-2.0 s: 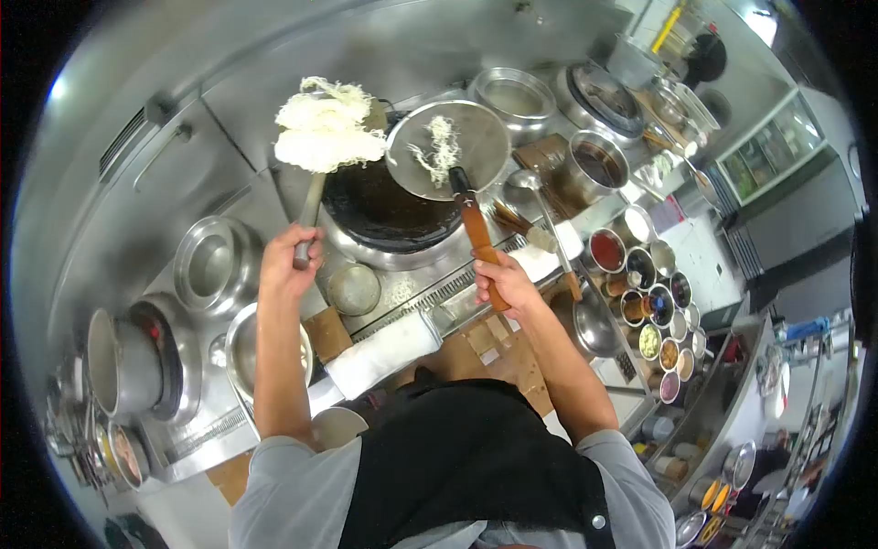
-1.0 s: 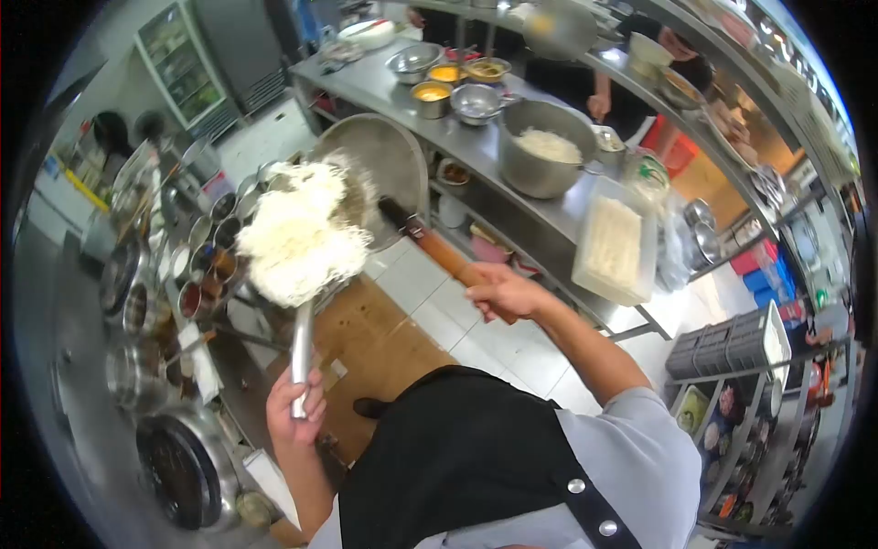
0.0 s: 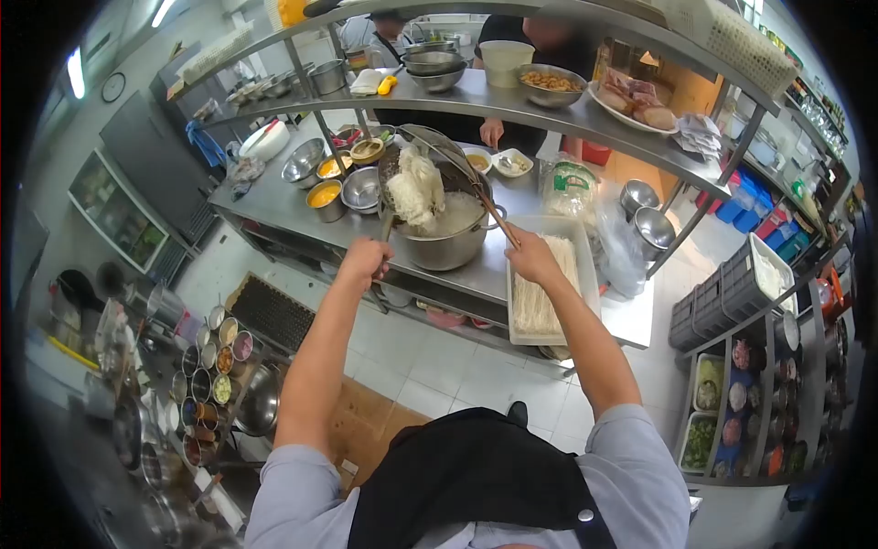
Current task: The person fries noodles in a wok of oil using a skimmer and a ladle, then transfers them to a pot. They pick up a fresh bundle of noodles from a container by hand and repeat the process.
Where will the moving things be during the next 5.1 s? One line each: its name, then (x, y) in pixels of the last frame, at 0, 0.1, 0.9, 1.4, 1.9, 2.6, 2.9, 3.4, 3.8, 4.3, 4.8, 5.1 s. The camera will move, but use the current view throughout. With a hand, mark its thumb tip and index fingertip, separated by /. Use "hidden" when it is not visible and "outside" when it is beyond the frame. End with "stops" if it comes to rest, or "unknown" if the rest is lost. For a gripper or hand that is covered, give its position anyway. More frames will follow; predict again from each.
perforated metal skimmer: (394, 185) (395, 178) (414, 167) (425, 173) (410, 179) (364, 196) (375, 183) (348, 193) (279, 400) outside stops
mesh strainer with wooden handle: (446, 161) (458, 159) (481, 129) (477, 114) (470, 117) (429, 155) (426, 181) (408, 189) (238, 284) (159, 491) (136, 480) (143, 477)
clump of white fried noodles: (416, 189) (422, 192) (439, 211) stops
left hand: (390, 250)/(388, 251) (393, 247)/(390, 248) (419, 254)/(408, 253) (412, 241)/(401, 231) (403, 265)/(389, 249) (387, 284)/(385, 286) (381, 265)/(374, 260) (366, 278)/(365, 279) (335, 475)/(332, 472) outside outside outside
right hand: (509, 252)/(505, 223) (521, 252)/(515, 224) (554, 231)/(547, 201) (556, 222)/(548, 191) (551, 222)/(544, 193) (537, 267)/(530, 232) (525, 284)/(516, 254) (517, 280)/(507, 252) (377, 360)/(372, 340) (213, 478)/(220, 481) (164, 469)/(169, 471) (156, 454)/(150, 448)

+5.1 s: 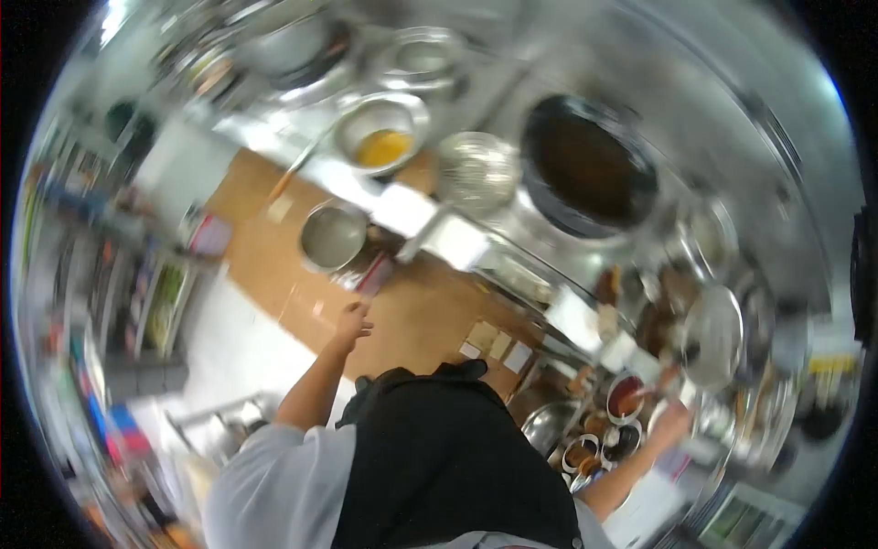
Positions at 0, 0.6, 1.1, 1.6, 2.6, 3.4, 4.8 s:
bundle of pale noodles: hidden hidden hidden hidden (221, 477) (192, 483) (632, 218)
left hand: (366, 302)/(367, 308) (263, 462)/(266, 459) (217, 508)/(225, 499) (215, 502)/(221, 498) (215, 500)/(219, 496) (220, 506)/(224, 506) (343, 356)/(344, 356)
right hand: (675, 395)/(688, 394) (257, 397)/(251, 377) (189, 493)/(179, 482) (195, 489)/(184, 477) (203, 495)/(191, 485) (170, 509)/(167, 503) (672, 230)/(668, 230)

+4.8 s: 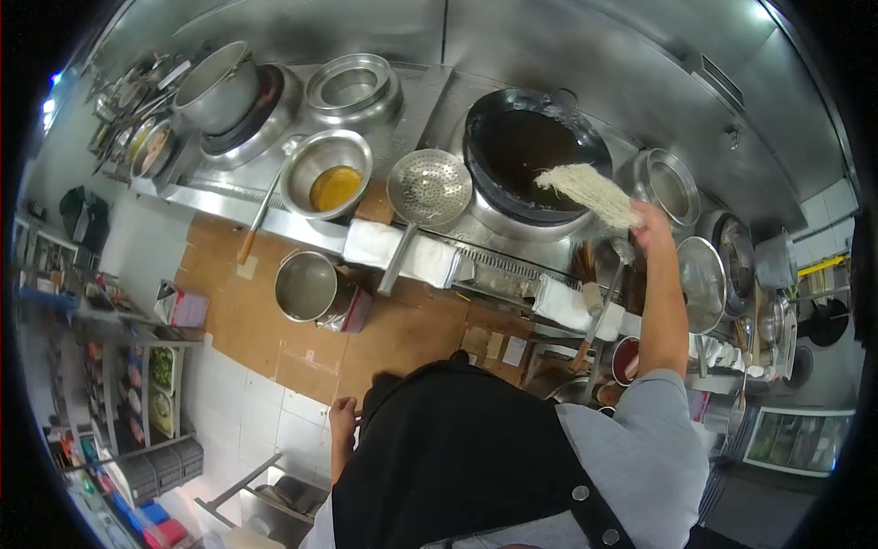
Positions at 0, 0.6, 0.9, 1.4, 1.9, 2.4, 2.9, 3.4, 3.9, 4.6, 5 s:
perforated metal skimmer: (428, 191) (428, 191) (428, 193) (405, 153) (474, 81) (512, 94) (515, 103) (531, 92) (544, 130) (514, 112) (523, 133)
mesh strainer with wooden handle: (700, 285) (700, 285) (700, 285) (700, 285) (713, 271) (564, 168) (550, 166) (598, 157) (594, 187) (596, 105) (615, 110)
bundle of pale noodles: (591, 194) (576, 195) (556, 186) (527, 149) (527, 149) (527, 149) (531, 131) (543, 161) stops
left hand: (353, 398)/(353, 398) (370, 274)/(385, 288) (382, 249)/(392, 262) (407, 258)/(405, 258) (439, 163)/(434, 154) (445, 130)/(443, 120) (452, 146)/(450, 140) (497, 158)/(491, 151) (515, 200)/(511, 195) (464, 184)/(454, 173) (456, 183)/(450, 168)
right hand: (633, 198)/(629, 198) (606, 184)/(618, 181) (596, 176)/(610, 171) (669, 346)/(682, 350) (674, 328)/(674, 323) (638, 247)/(627, 213) (616, 243)/(609, 210) (664, 276)/(665, 243) (676, 279)/(667, 249) (611, 208)/(615, 194) (611, 205)/(615, 194)

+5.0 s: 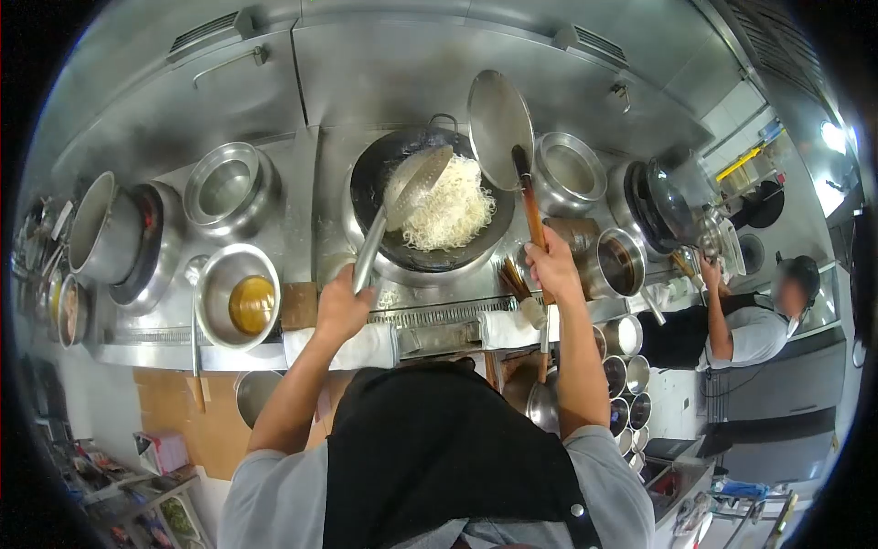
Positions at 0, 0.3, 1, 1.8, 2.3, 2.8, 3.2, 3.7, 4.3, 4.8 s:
perforated metal skimmer: (413, 188) (410, 185) (406, 184) (393, 164) (384, 143) (376, 134) (381, 133) (404, 158) (405, 183) (413, 168)
mesh strainer with wooden handle: (501, 130) (482, 141) (466, 162) (488, 182) (462, 142) (467, 178) (450, 179) (476, 179) (480, 181) (478, 165)
bundle of pale noodles: (446, 205) (446, 205) (446, 205) (436, 191) (418, 192) (420, 208) stops
left hand: (370, 290)/(358, 274) (366, 283)/(354, 269) (365, 277)/(353, 264) (372, 266)/(359, 254) (355, 236)/(342, 224) (339, 224)/(328, 215) (345, 226)/(330, 213) (365, 251)/(354, 238) (361, 281)/(352, 263) (381, 266)/(366, 248)
right hand: (528, 247)/(528, 232) (523, 245)/(524, 238) (506, 277)/(505, 270) (472, 275)/(474, 278) (487, 276)/(493, 252) (469, 282)/(473, 280) (463, 281)/(467, 277) (481, 281)/(487, 278) (496, 299)/(503, 294) (500, 279)/(508, 273)

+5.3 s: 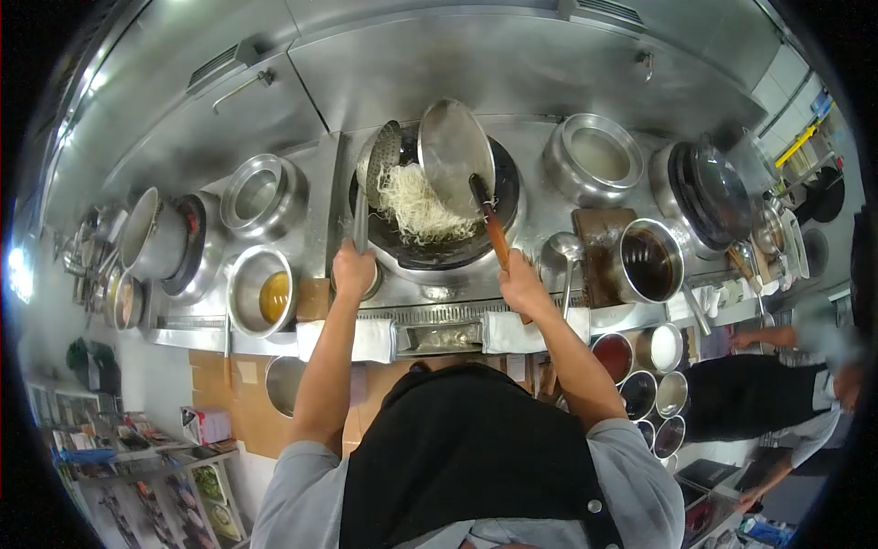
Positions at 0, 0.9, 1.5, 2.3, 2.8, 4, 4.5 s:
perforated metal skimmer: (379, 163) (369, 169) (350, 179) (345, 200) (350, 198) (342, 122) (349, 109)
mesh strainer with wooden handle: (456, 158) (449, 139) (447, 162) (390, 156) (371, 179) (442, 175) (399, 174)
bundle of pale noodles: (423, 205) (433, 199) (415, 198) (396, 191) (393, 207) (395, 97) (392, 91)
left hand: (370, 251)/(354, 247) (375, 264)/(373, 266) (362, 267)/(362, 269) (362, 253)/(359, 254) (362, 258)/(357, 258) (307, 189)/(325, 183) (308, 189)/(324, 182)
right hand: (503, 272)/(511, 261) (498, 257)/(505, 245) (455, 283)/(458, 268) (407, 301)/(419, 263) (415, 311)/(429, 273) (472, 260)/(477, 261) (423, 265)/(429, 266)

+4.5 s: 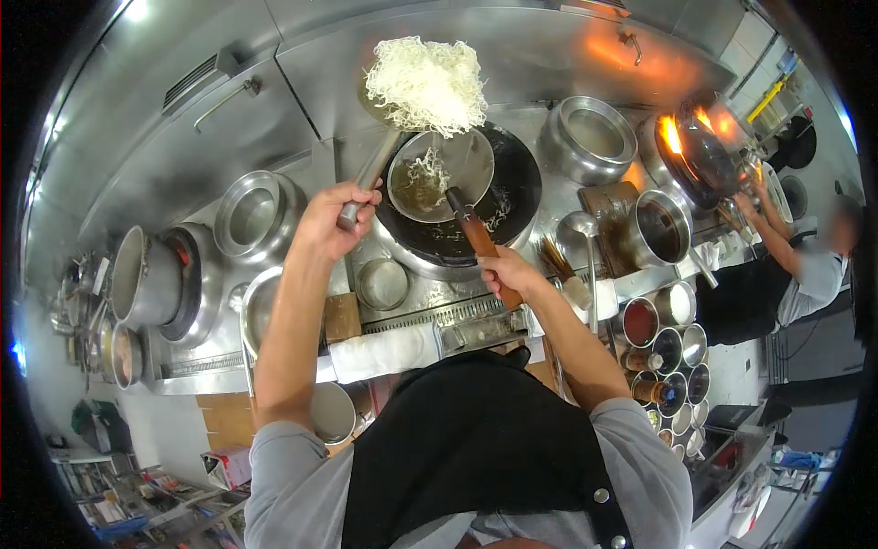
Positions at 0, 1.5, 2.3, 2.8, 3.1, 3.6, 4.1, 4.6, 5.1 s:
perforated metal skimmer: (405, 103) (380, 135) (405, 121) (404, 129) (390, 149) (400, 202) (414, 214) (442, 179) (512, 120)
mesh strainer with wooden handle: (440, 172) (440, 193) (490, 173) (447, 191) (479, 176) (499, 112) (431, 152) (614, 166) (690, 234)
bundle of pale noodles: (427, 85) (402, 112) (429, 99) (429, 105) (410, 124) (420, 189) (430, 198) (459, 159) (533, 96)
left hand: (366, 194)/(378, 185) (357, 225)/(368, 215) (379, 216)/(390, 205) (381, 233)/(393, 217) (364, 251)/(376, 235) (396, 295)/(396, 291) (412, 304)/(416, 297) (417, 269)/(425, 258) (469, 224)/(478, 207)
right hand: (479, 261)/(483, 261) (488, 277)/(488, 279) (553, 256)/(555, 254) (514, 274)/(510, 274) (536, 276)/(535, 276) (584, 272)/(587, 260) (555, 290)/(555, 248) (625, 293)/(624, 287) (669, 317)/(666, 314)

